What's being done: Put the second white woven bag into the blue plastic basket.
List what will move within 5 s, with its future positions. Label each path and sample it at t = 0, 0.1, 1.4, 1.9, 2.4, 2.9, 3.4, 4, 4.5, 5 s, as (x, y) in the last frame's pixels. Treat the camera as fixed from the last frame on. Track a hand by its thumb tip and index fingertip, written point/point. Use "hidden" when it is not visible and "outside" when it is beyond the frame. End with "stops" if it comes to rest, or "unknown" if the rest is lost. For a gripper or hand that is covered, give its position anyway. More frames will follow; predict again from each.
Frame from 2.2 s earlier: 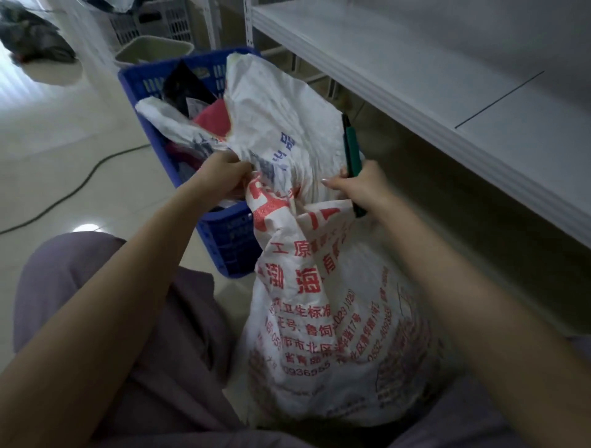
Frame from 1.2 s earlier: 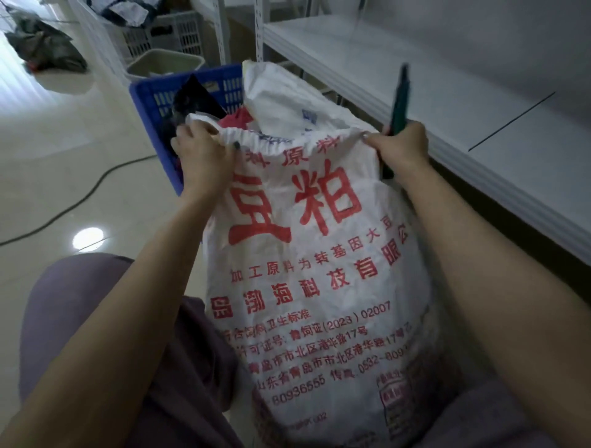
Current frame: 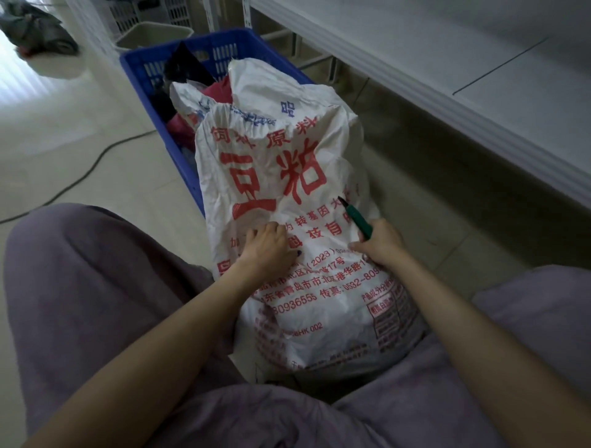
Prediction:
white woven bag with red print: (295, 222) (297, 222) (315, 224) (316, 230) (337, 200) (338, 144) outside (278, 2) outside outside
green utility knife: (361, 224) (360, 220) (388, 205) (397, 183) (425, 133) (419, 89) outside outside outside outside
left hand: (298, 246)/(283, 226) (305, 247)/(288, 220) (317, 156)/(319, 166) (341, 265)/(316, 219) (345, 175)/(340, 177) (339, 114)/(332, 126) outside outside/(217, 3) outside outside
right hand: (347, 245)/(356, 239) (353, 237)/(357, 228) (359, 218)/(374, 219) (356, 192)/(379, 191) (384, 136)/(407, 133) (379, 97)/(395, 94) outside outside outside outside

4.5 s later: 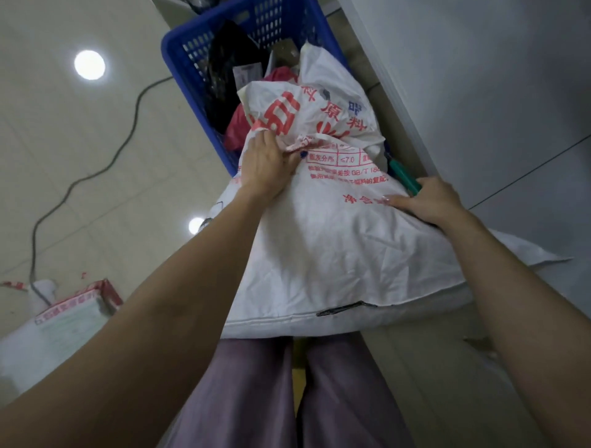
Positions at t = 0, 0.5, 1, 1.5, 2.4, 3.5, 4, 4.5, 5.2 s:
white woven bag with red print: (323, 212) (297, 218) (299, 170) (296, 242) (239, 272) (9, 146) outside (18, 231) outside
green utility knife: (406, 180) (408, 154) (508, 124) (465, 213) (459, 219) (269, 149) (221, 383) (167, 362) outside
left hand: (294, 152)/(270, 141) (176, 217)/(178, 236) (138, 125)/(140, 153) (163, 211)/(156, 228) (75, 173)/(86, 187) outside outside outside outside
right hand: (380, 199)/(403, 195) (391, 165)/(411, 165) (458, 147)/(475, 143) (435, 231)/(448, 222) (400, 243)/(427, 227) (197, 126)/(262, 160) (144, 266)/(187, 283) (138, 289)/(155, 314) (90, 375)/(150, 372)

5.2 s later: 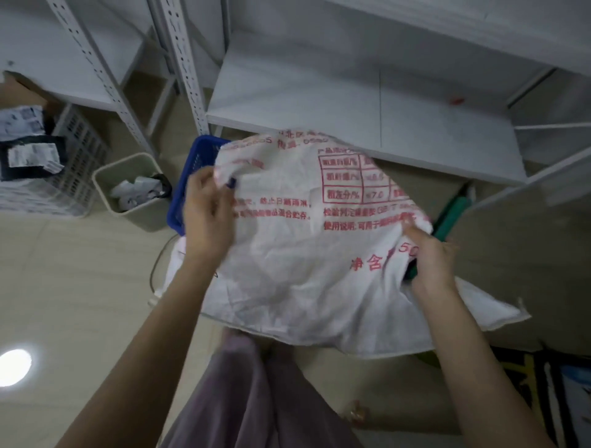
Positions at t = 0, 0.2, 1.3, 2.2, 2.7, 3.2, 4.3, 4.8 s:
white woven bag with red print: (314, 245) (317, 244) (333, 240) (307, 192) (265, 192) (228, 193) (305, 44) outside
green utility knife: (440, 231) (439, 227) (470, 195) (409, 83) (375, 125) (354, 152) outside outside
left hand: (229, 189)/(232, 187) (232, 193)/(239, 212) (252, 251)/(244, 272) unknown
right hand: (385, 224)/(391, 227) (394, 223)/(399, 226) (428, 183)/(425, 177) (370, 94)/(390, 100) unknown

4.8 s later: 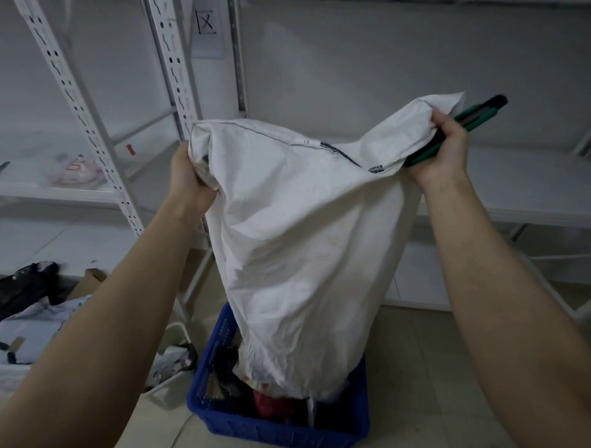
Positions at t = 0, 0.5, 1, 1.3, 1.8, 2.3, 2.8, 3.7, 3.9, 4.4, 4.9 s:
white woven bag with red print: (300, 245) (302, 258) (305, 298) (308, 283) (306, 281) (326, 276) (304, 256) (298, 275) (299, 285) (291, 298) (298, 278)
green utility knife: (456, 129) (436, 155) (419, 198) (418, 176) (382, 142) (396, 182) (343, 259) (329, 279) (342, 271) (321, 278) (343, 246)
left hand: (204, 139)/(219, 136) (207, 157)/(227, 154) (239, 207)/(240, 213) (230, 172)/(230, 166) (336, 257)/(307, 211) (313, 249)/(302, 235) (297, 226)/(299, 228) (296, 300)/(304, 255) (300, 288)/(296, 273) (293, 293)/(295, 287) (274, 323)/(248, 285)
right hand: (420, 112)/(414, 108) (402, 139)/(395, 134) (382, 193)/(382, 194) (386, 166)/(386, 171) (341, 145)/(336, 150) (368, 187)/(356, 190) (309, 247)/(331, 249) (316, 268)/(318, 270) (323, 267)/(330, 275) (295, 299)/(317, 272) (319, 242)/(330, 248)

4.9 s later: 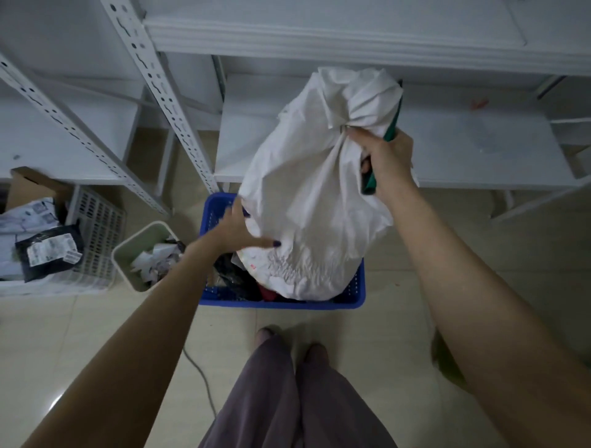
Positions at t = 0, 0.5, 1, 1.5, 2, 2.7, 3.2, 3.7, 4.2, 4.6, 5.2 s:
white woven bag with red print: (312, 189) (321, 166) (340, 140) (356, 134) (386, 163) (523, 262) outside outside outside outside (317, 391)
green utility knife: (384, 139) (398, 107) (463, 33) outside hidden hidden hidden hidden outside outside (512, 397)
left hand: (281, 245)/(237, 193) (289, 181)/(278, 177) (293, 147)/(279, 143) (286, 134)/(274, 123) (284, 151)/(276, 125) (271, 248)/(188, 165) (391, 327)/(374, 243) (509, 417)/(508, 401) (453, 379)/(447, 374) (421, 383)/(417, 372) (452, 331)/(461, 310)
right hand: (345, 133)/(361, 142) (348, 92)/(363, 105) outside/(419, 28) outside unknown

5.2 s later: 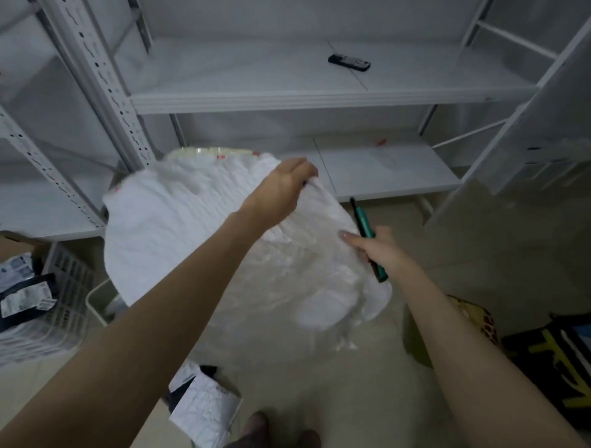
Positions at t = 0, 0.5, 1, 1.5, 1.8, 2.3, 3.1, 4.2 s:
white woven bag with red print: (254, 259) (296, 255) (359, 256) (313, 281) (317, 332) (307, 320) (347, 257) outside
green utility knife: (368, 240) (404, 185) (558, 201) (465, 270) (350, 237) (399, 352) (510, 141) hidden
left hand: (304, 182)/(311, 178) (195, 266)/(178, 275) (253, 234)/(257, 233) (259, 215)/(235, 206) (325, 261)/(304, 269) (230, 238)/(236, 234) (373, 192)/(353, 180) outside
right hand: (339, 232)/(353, 240) (391, 160)/(393, 179) (523, 177)/(534, 187) (419, 255)/(434, 257) (316, 231)/(326, 228) (368, 358)/(380, 350) (463, 130)/(480, 131) unknown

